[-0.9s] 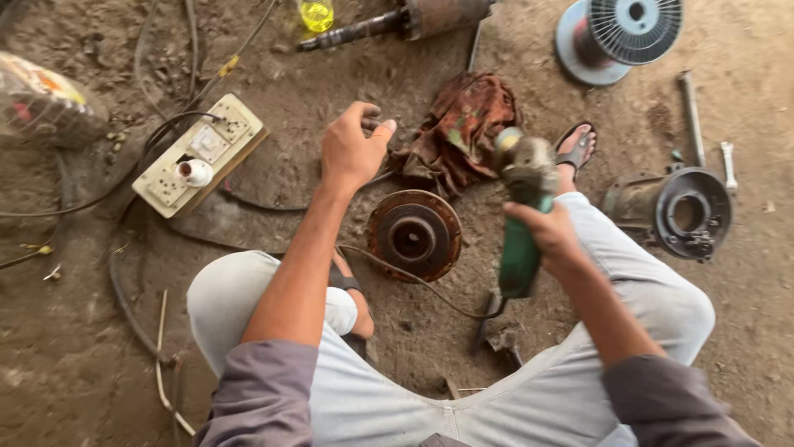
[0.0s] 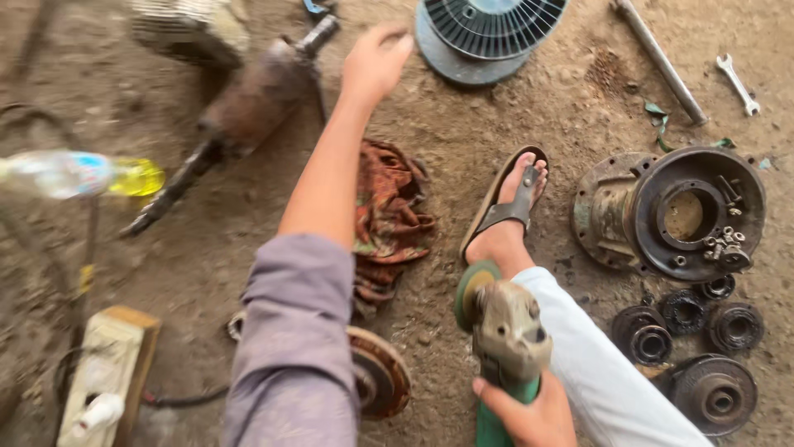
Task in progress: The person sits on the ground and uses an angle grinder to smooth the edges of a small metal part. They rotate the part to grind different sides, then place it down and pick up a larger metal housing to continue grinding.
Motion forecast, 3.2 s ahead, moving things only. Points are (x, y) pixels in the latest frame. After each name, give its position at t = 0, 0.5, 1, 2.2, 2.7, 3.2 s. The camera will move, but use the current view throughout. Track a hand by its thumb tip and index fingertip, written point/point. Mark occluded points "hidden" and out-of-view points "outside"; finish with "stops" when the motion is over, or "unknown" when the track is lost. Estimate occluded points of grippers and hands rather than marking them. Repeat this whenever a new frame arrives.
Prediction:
green angle grinder: (509, 354) (515, 371) (520, 327) hidden hidden (377, 238)
blue plastic wire spool: (489, 22) (403, 112) (282, 239) outside stops
right hand: (482, 388)/(493, 355) (485, 398)/(501, 367) (494, 332)/(502, 309) unknown

